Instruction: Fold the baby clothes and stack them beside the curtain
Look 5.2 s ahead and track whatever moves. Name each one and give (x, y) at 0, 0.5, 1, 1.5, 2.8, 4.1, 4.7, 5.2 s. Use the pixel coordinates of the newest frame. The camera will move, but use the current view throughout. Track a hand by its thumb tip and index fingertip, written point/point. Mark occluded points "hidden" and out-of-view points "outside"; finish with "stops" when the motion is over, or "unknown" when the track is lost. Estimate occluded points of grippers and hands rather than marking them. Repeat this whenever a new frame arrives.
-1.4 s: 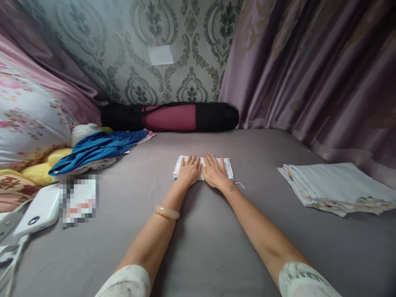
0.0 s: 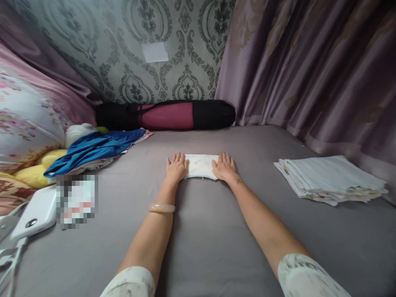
left hand: (187, 161)/(184, 155) (178, 155)/(179, 151) (177, 155)/(178, 151) (174, 153)/(176, 150) (198, 161)/(198, 155) (194, 159)/(190, 155) (180, 163)/(176, 165) (184, 162)/(178, 162)
right hand: (214, 161)/(221, 155) (205, 161)/(207, 155) (194, 162)/(195, 155) (185, 163)/(187, 155) (202, 164)/(202, 156) (213, 155)/(215, 152) (226, 164)/(228, 168) (223, 168)/(222, 165)

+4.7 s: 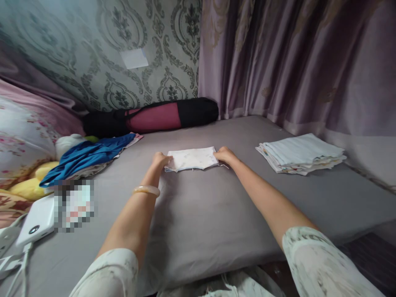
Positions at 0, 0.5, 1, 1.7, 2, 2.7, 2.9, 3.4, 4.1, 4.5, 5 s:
folded white baby garment: (192, 158) (192, 159) (217, 151) (306, 144) (312, 143) (305, 147) (305, 148) (299, 150) (307, 150) stops
right hand: (214, 155)/(216, 158) (211, 158)/(210, 156) (237, 149)/(237, 147) (335, 130)/(334, 130) (341, 129)/(337, 128) (340, 134)/(334, 133) (334, 135)/(327, 135) (296, 136)/(302, 137) (282, 140)/(287, 136) (271, 145)/(274, 144) (251, 148)/(253, 140)

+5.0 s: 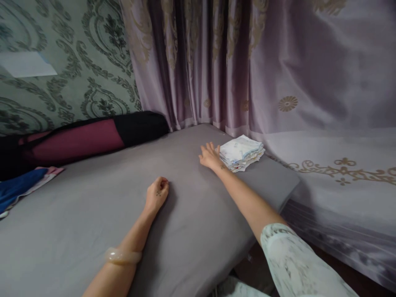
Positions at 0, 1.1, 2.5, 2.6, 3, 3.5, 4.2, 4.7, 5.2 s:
blue Pepsi T-shirt: (15, 189) (15, 189) outside outside (49, 195) (82, 177) (110, 192) (109, 192) (112, 189)
left hand: (167, 184)/(169, 184) (74, 197)/(76, 192) outside outside/(7, 165) (122, 162)/(126, 161) (118, 177)/(121, 164) (140, 174)/(145, 173) (124, 166)/(135, 173) (118, 186)/(118, 187)
right hand: (200, 156)/(201, 148) (146, 176)/(149, 170) (146, 176)/(149, 170) (143, 176)/(147, 167) (136, 174)/(133, 169) (155, 146)/(150, 146) (152, 168)/(147, 166) (146, 165)/(147, 165) (158, 156)/(160, 157)

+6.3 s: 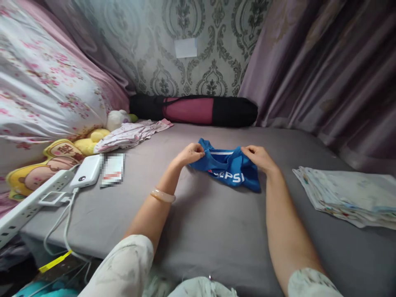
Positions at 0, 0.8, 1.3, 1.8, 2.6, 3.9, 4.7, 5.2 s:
blue Pepsi T-shirt: (224, 167) (223, 158) (220, 127) (220, 127) (219, 130) (213, 193) (211, 185) (210, 185)
left hand: (205, 154)/(203, 155) (190, 133)/(186, 129) (172, 65)/(175, 63) (184, 71)/(183, 73) (183, 58)/(189, 61) (195, 138)/(196, 139) (195, 137)/(195, 138) (200, 138)/(198, 139)
right hand: (240, 147)/(241, 153) (263, 135)/(257, 137) (291, 67)/(282, 76) (285, 65)/(282, 74) (309, 44)/(296, 51) (241, 145)/(239, 146) (231, 141)/(230, 142) (225, 141)/(226, 142)

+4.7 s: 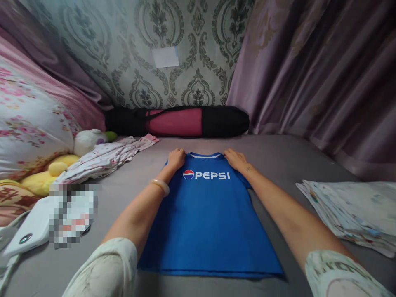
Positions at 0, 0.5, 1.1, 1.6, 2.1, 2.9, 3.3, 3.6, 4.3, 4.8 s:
left hand: (184, 154)/(185, 155) (191, 154)/(188, 155) (174, 159)/(170, 163) (176, 160)/(169, 158) (164, 167)/(158, 166) (162, 163)/(163, 164) (162, 166)/(162, 164) (159, 168)/(157, 169) (191, 163)/(191, 159) (190, 166)/(185, 157)
right hand: (225, 155)/(224, 156) (219, 155)/(220, 155) (241, 161)/(244, 166) (237, 165)/(240, 163) (244, 164)/(247, 166) (248, 163)/(247, 164) (253, 166)/(251, 164) (254, 168)/(255, 169) (215, 163)/(217, 156) (218, 163)/(220, 155)

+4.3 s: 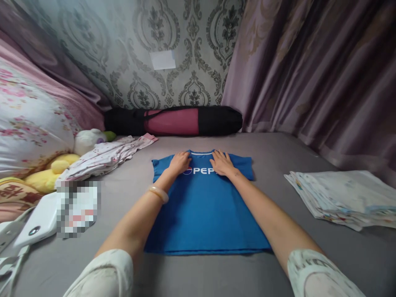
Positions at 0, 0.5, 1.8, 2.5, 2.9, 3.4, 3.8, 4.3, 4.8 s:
left hand: (189, 159)/(189, 155) (189, 162)/(183, 154) (153, 254)/(150, 227) (151, 250)/(153, 226) (139, 239)/(148, 218) (143, 246)/(155, 236) (140, 251)/(152, 246) (176, 203)/(179, 200) (181, 194)/(176, 181)
right hand: (212, 159)/(213, 153) (215, 158)/(216, 152) (268, 247)/(256, 235) (267, 238)/(262, 236) (273, 239)/(272, 237) (273, 248)/(263, 253) (276, 255)/(270, 260) (228, 204)/(222, 200) (220, 187)/(221, 176)

